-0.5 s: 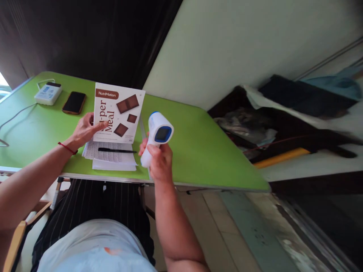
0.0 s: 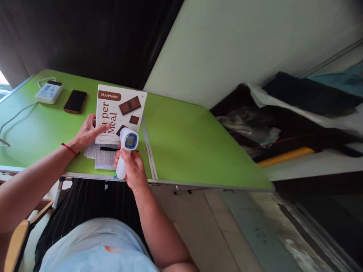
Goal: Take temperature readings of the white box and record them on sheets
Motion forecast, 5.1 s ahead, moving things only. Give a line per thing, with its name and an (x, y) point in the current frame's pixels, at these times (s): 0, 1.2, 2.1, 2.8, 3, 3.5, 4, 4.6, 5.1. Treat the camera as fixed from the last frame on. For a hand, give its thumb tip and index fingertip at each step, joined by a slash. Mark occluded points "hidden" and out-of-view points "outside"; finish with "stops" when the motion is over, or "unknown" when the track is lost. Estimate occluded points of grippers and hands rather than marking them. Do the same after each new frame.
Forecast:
white NutriMotion Super Meal box: (119, 115) (119, 116) (119, 113) (107, 106) stops
white and blue infrared thermometer: (126, 148) (131, 147) (134, 147) (144, 139) (143, 139) (142, 139) (145, 142) stops
black pen: (115, 150) (115, 150) (115, 150) (115, 150) (115, 150) (115, 150) (121, 150) (151, 168) (142, 168)
left hand: (110, 127)/(104, 118) (110, 126)/(104, 118) (108, 124)/(102, 116) (100, 118)/(94, 103) (99, 120)/(96, 104) (96, 112)/(78, 91) (114, 144)/(112, 140) (113, 170)/(120, 148) (115, 167)/(122, 149)
right hand: (120, 148)/(119, 151) (119, 150)/(117, 156) (125, 149)/(122, 157) (142, 144)/(146, 137) (141, 144)/(145, 136) (141, 145)/(144, 137) (129, 151)/(126, 149) (137, 161)/(136, 160) (128, 164)/(129, 169)

